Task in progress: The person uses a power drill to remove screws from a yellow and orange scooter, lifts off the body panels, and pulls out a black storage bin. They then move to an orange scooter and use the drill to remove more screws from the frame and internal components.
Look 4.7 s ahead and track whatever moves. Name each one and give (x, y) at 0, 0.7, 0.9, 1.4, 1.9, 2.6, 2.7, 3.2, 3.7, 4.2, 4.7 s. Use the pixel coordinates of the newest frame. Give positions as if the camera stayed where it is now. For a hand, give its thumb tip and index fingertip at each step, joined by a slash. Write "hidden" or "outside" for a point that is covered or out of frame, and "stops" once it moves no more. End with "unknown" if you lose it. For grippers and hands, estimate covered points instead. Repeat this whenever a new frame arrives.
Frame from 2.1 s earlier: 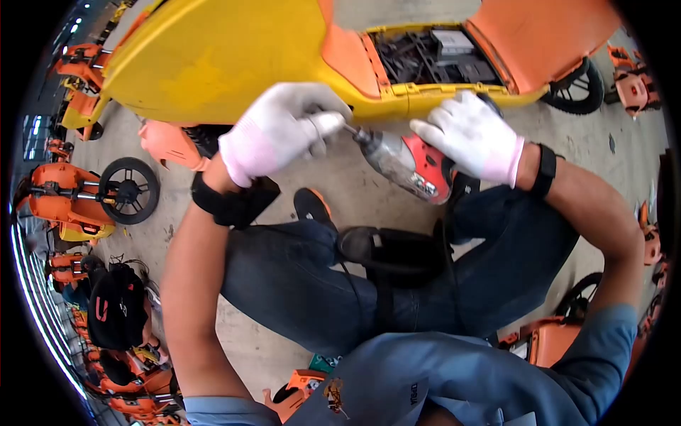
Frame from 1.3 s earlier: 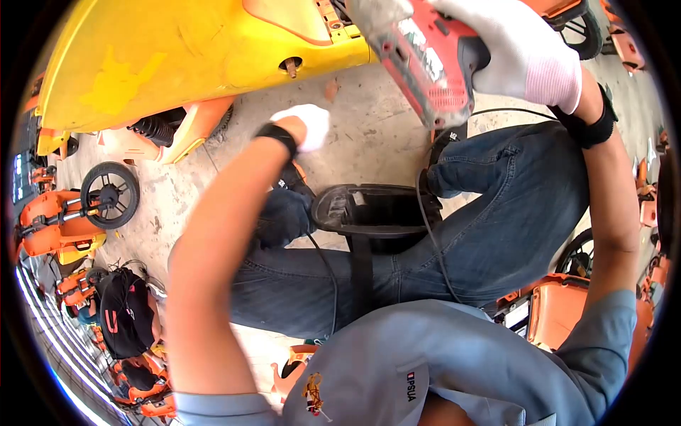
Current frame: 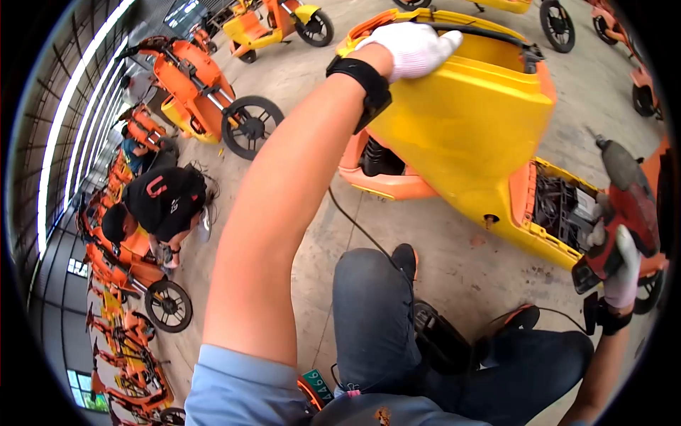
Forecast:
red cordless drill: (630, 208) (569, 57) (535, 36) (514, 32) (492, 26) (461, 68) (460, 70) stops
left hand: (456, 38)/(426, 48) (438, 60)/(429, 66) (437, 62)/(432, 65) (357, 10)/(351, 12) (413, 37)/(373, 36) (402, 32)/(378, 38) (396, 36)/(378, 43) (404, 29)/(383, 40) (402, 32)/(381, 42) stops
right hand: (619, 229)/(606, 199) (584, 60)/(554, 82) (534, 30)/(514, 57) (501, 28)/(500, 44) (476, 20)/(470, 35) (456, 61)/(444, 67) (454, 63)/(442, 67) (456, 64)/(441, 73) (453, 63)/(442, 72) (452, 66)/(440, 75) (457, 69)/(444, 74)

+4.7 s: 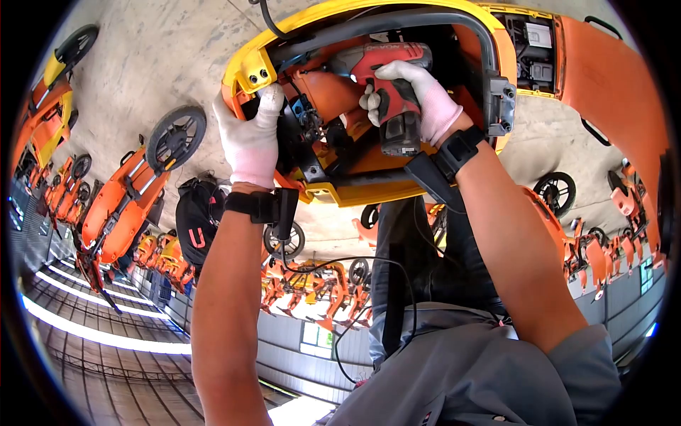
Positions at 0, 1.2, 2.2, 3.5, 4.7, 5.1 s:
red cordless drill: (390, 72) (420, 163) (389, 107) (392, 107) (441, 182) (434, 298)
left hand: (283, 82)/(239, 77) (273, 147)/(284, 140) (246, 108)/(233, 107) (250, 114)/(236, 111) (267, 95)/(242, 104) (299, 268)/(311, 239)
right hand: (381, 66)/(368, 78) (438, 184)/(396, 184) (378, 98)/(367, 109) (383, 101)/(376, 113) (437, 216)/(414, 186) (421, 327)/(413, 280)

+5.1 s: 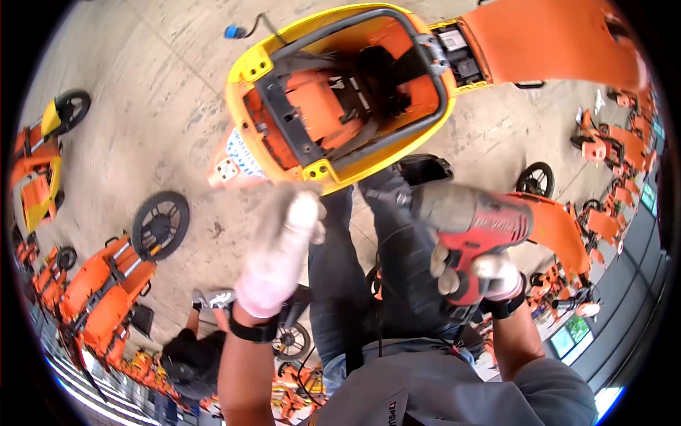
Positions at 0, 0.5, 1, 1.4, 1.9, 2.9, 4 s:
red cordless drill: (473, 226) (489, 259) (477, 243) (459, 251) (458, 223) (417, 150) hidden
left hand: (309, 200)/(318, 192) (396, 204)/(397, 206) (417, 150)/(417, 147) (428, 178)/(421, 165) (457, 186)/(449, 162) (409, 138)/(382, 135) (426, 123)/(385, 118)
right hand: (481, 260)/(442, 233) (494, 276)/(469, 264) (475, 251)/(465, 248) (456, 253)/(449, 250) (454, 226)/(450, 222) (431, 160)/(431, 150) (418, 163)/(414, 159)

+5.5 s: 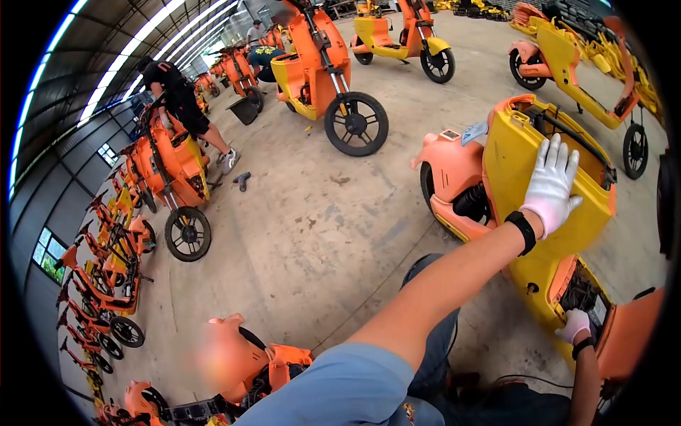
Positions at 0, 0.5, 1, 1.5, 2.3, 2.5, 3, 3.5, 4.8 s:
left hand: (580, 195)/(573, 144) (574, 197)/(571, 152) (576, 194)/(571, 147) (575, 194)/(571, 146) (574, 194)/(571, 147) (574, 193)/(575, 152) (575, 194)/(578, 155) (584, 185)/(572, 154) (596, 206)/(591, 170)
right hand: (556, 331)/(567, 319) (556, 330)/(568, 320) (557, 329)/(566, 318) (560, 331)/(567, 315) (562, 326)/(568, 316) (569, 324)/(571, 319) (577, 320)/(579, 317) (598, 378)/(605, 371) (582, 323)/(588, 314)

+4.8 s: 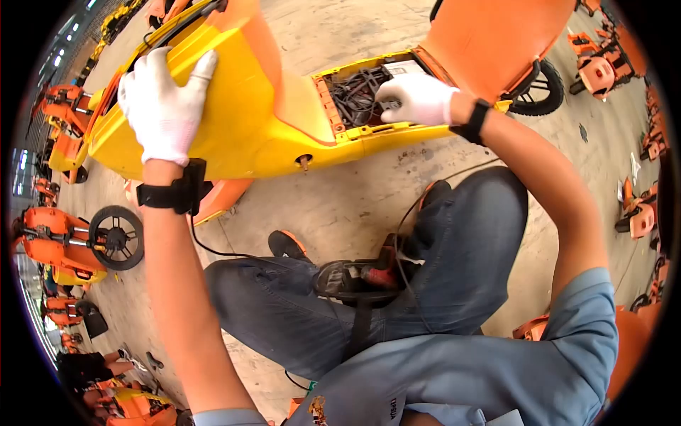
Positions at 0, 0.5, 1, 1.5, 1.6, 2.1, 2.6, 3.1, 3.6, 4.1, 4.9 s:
left hand: (211, 53)/(166, 49) (200, 61)/(164, 56) (202, 65)/(165, 52) (203, 66)/(165, 55) (200, 66)/(164, 55) (200, 71)/(166, 53) (186, 75)/(152, 61) (91, 165)/(79, 167) (148, 180)/(151, 174) (138, 170)/(146, 167) (134, 181)/(146, 170)
right hand: (387, 113)/(384, 97) (361, 158)/(361, 140) (357, 141)/(364, 120) (377, 153)/(386, 140) (373, 145)/(381, 131) (376, 142)/(380, 130) (378, 151)/(383, 139) (382, 106)/(384, 102) (347, 108)/(347, 107) (344, 181)/(355, 177) (383, 254)/(382, 251)

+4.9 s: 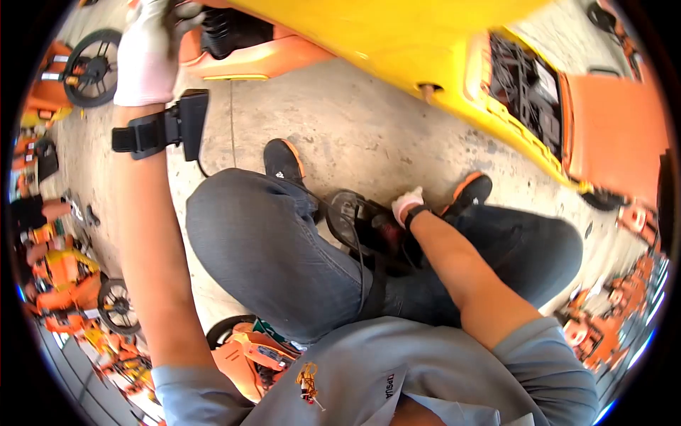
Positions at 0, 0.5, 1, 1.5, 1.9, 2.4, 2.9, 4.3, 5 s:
red cordless drill: (389, 229) (393, 214) (388, 145) (435, 158) (446, 153) (651, 151) hidden hidden hidden
black plastic storage bin: (367, 229) (367, 229) (359, 255) (382, 273) (340, 223) (172, 192) (43, 251) hidden hidden
left hand: outside outside (323, 197)/(315, 219) (345, 279)/(346, 276) (298, 288)/(292, 277) (141, 282)/(148, 261) (41, 296)/(46, 287) unknown
right hand: (401, 213)/(400, 207) (408, 218)/(409, 210) (402, 162)/(411, 151) (457, 181)/(457, 155) (491, 195)/(499, 147) unknown

